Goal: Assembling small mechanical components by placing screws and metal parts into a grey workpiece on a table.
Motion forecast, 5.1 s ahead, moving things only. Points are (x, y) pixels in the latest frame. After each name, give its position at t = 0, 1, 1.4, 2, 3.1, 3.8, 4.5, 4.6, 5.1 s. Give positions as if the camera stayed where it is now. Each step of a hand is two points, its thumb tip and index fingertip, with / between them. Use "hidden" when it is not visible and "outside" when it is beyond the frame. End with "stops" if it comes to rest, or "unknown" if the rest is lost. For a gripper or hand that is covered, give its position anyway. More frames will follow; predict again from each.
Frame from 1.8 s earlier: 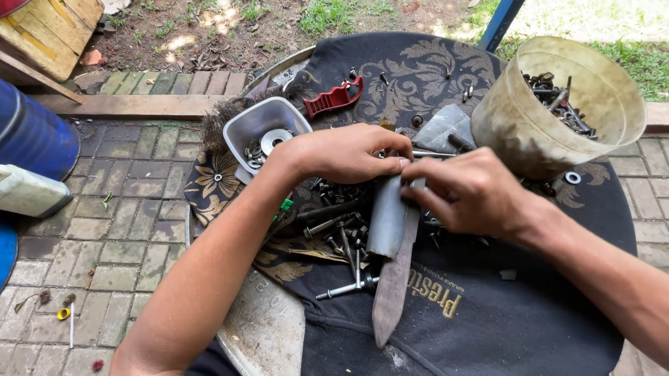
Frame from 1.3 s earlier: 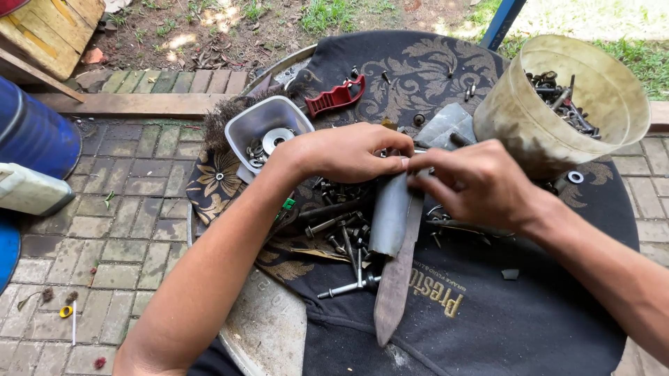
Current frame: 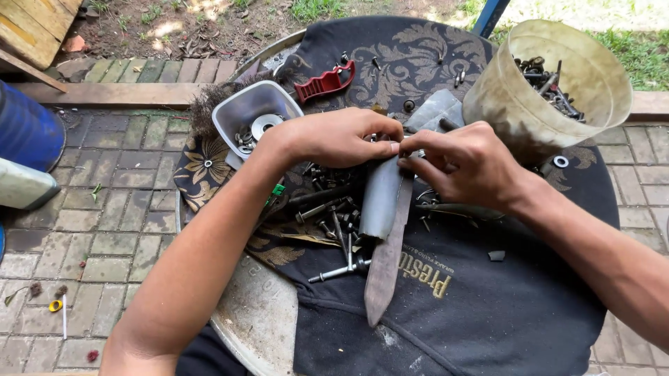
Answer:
small grey abrasive piece: (412, 156) (414, 155) (415, 156) (409, 164) hidden (391, 216) hidden hidden hidden
left hand: (395, 149)/(403, 154) (397, 150)/(403, 153) (395, 150)/(401, 154) (397, 152)/(403, 156) (403, 155)/(383, 157) (398, 155)/(386, 155) (400, 157)/(388, 155) (399, 155)/(395, 154) (402, 156)/(385, 154)
right hand: (405, 159)/(395, 155) (409, 158)/(399, 155) (407, 157)/(404, 156) (403, 166)/(401, 162) (391, 227)/(381, 213) (383, 224)/(386, 209) (381, 226)/(389, 214) (379, 239)/(383, 230) (386, 216)/(394, 205)

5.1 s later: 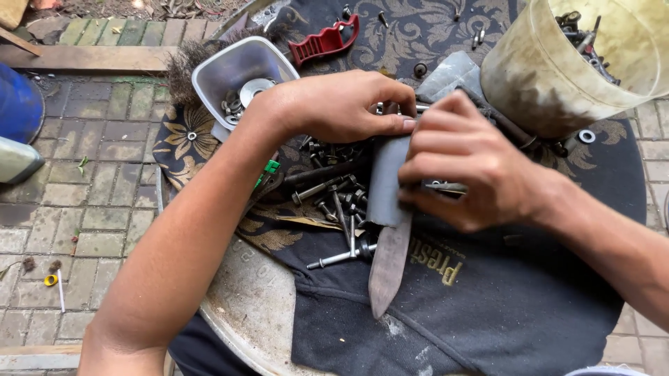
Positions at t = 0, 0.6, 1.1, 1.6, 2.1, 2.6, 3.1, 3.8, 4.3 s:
small grey abrasive piece: hidden hidden (405, 189) (405, 194) (402, 197) (400, 199) (400, 195) (399, 205) (402, 197)
left hand: (412, 128)/(393, 125) (409, 128)/(403, 124) (411, 127)/(392, 125) (413, 128)/(393, 126) (411, 127)/(407, 124) stops
right hand: (395, 198)/(404, 185) (389, 213)/(396, 204) (396, 196)/(406, 185) (397, 202)/(403, 193) (395, 206)/(402, 191) (390, 206)/(395, 194) (393, 201)/(397, 191) (391, 212)/(394, 201) (390, 204)/(397, 194)

